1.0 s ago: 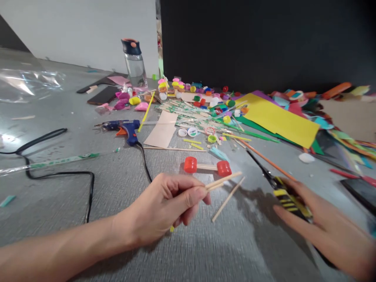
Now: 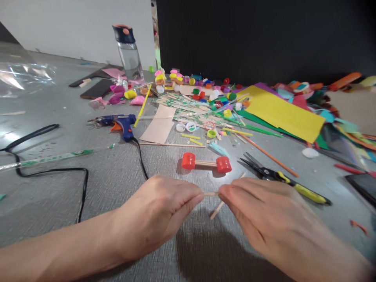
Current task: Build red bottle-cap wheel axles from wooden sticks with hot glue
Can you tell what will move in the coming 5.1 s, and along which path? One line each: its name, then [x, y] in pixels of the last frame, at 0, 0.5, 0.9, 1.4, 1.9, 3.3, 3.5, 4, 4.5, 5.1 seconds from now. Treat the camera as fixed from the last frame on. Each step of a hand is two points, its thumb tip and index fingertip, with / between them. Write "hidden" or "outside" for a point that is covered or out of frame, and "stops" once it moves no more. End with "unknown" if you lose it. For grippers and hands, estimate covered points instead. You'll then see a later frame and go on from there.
bundle of short wooden sticks: [209, 194] [206, 186] [202, 177] [211, 188] [202, 199] [183, 162] [186, 168] [165, 148] [161, 138] [169, 144]
short yellow straw piece: hidden hidden hidden [169, 225] hidden [154, 174] [161, 179] [154, 172] [151, 169] [156, 171]
left hand: [202, 198]/[198, 209] [198, 191]/[191, 209] [194, 183]/[190, 201] [203, 190]/[206, 210] [199, 206]/[203, 215] [187, 167]/[184, 175] [190, 172]/[187, 180] [176, 147]/[172, 159] [168, 139]/[166, 149] [175, 146]/[172, 154]
right hand: [233, 200]/[227, 219] [220, 184]/[221, 200] [224, 190]/[229, 205] [222, 184]/[212, 183] [208, 199]/[206, 211] [205, 128]/[209, 128] [191, 126]/[194, 124] [192, 123]/[193, 131] [217, 160]/[218, 168] [227, 195]/[227, 201]

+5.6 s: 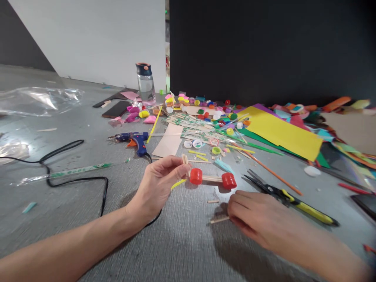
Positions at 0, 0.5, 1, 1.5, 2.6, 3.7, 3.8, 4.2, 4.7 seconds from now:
bundle of short wooden sticks: [186, 162] [169, 149] [187, 165] [205, 195] [211, 208] [212, 217] [213, 214] [213, 214] [214, 218]
long wooden stick: [225, 219] [230, 216] [230, 216] hidden [224, 185] [249, 209] [252, 196] [246, 205] [245, 210]
short yellow straw piece: [178, 184] [172, 179] [167, 175] [171, 175] [177, 183] [175, 175] [179, 183] [181, 185] [180, 186]
left hand: [191, 165]/[190, 171] [178, 150]/[177, 156] [193, 169]/[192, 176] [213, 200]/[205, 210] [224, 213]/[220, 225] [218, 224]/[217, 235] [220, 221]/[223, 238] [215, 220]/[218, 221] [219, 224]/[220, 230]
right hand: [237, 220]/[234, 224] [198, 163]/[199, 164] unknown

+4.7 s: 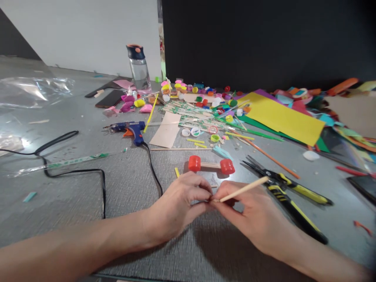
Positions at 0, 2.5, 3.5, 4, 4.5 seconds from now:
bundle of short wooden sticks: [210, 201] [212, 187] [215, 188] [217, 195] [207, 185]
long wooden stick: [241, 190] [230, 163] [243, 163] [232, 189] [217, 183]
left hand: [215, 206]/[216, 212] [215, 198]/[214, 218] [216, 195]/[212, 218] [205, 198]/[210, 194] [204, 191]/[204, 197]

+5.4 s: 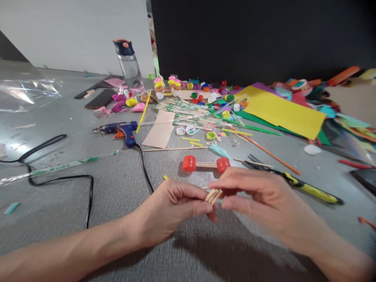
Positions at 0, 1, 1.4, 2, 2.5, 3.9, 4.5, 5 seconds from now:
bundle of short wooden sticks: [213, 197] [206, 204] [207, 207] [210, 194] [201, 205] stops
short yellow straw piece: [166, 178] [161, 177] [162, 174] [157, 176] [156, 172] [118, 162] [172, 155] [190, 152]
left hand: [214, 208]/[221, 225] [204, 204]/[203, 210] [204, 204]/[201, 214] [207, 199]/[208, 204] [202, 207]/[196, 208] [83, 92]/[104, 91] unknown
right hand: [219, 192]/[214, 196] [205, 203]/[209, 216] [205, 204]/[211, 217] [210, 195]/[215, 202] [211, 204]/[213, 212] [230, 191]/[226, 191] [184, 184]/[181, 202] [183, 142]/[187, 145]

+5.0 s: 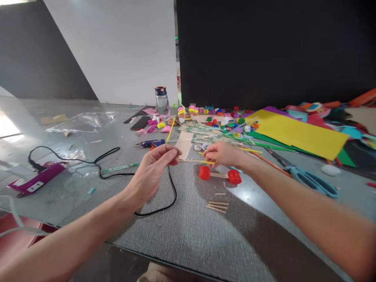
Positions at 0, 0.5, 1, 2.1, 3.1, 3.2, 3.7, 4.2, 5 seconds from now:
blue hot glue gun: [154, 144] [154, 144] [154, 144] hidden [226, 140] [234, 144] [243, 162] [245, 173] [231, 169]
short yellow straw piece: [207, 163] [197, 166] [200, 156] stops
left hand: [179, 150]/[182, 155] [192, 165]/[196, 165] [200, 157]/[201, 149] [145, 204]/[144, 214] [189, 187]/[192, 198] [191, 186]/[194, 196] [194, 178]/[194, 188] [217, 196]/[222, 189] [244, 188]/[240, 180]
right hand: [201, 155]/[204, 158] [212, 158]/[216, 157] [207, 155]/[211, 154] unknown

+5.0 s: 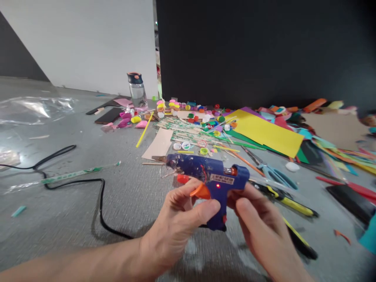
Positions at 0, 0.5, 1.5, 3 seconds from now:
blue hot glue gun: [210, 174] [212, 182] [210, 183] [244, 181]
left hand: [225, 204]/[219, 193] [224, 211]/[222, 206] [221, 212]/[218, 206] [183, 206]/[188, 203]
right hand: [236, 197]/[229, 187] [266, 191]/[269, 195] [264, 187]/[264, 188] [243, 198]/[232, 207]

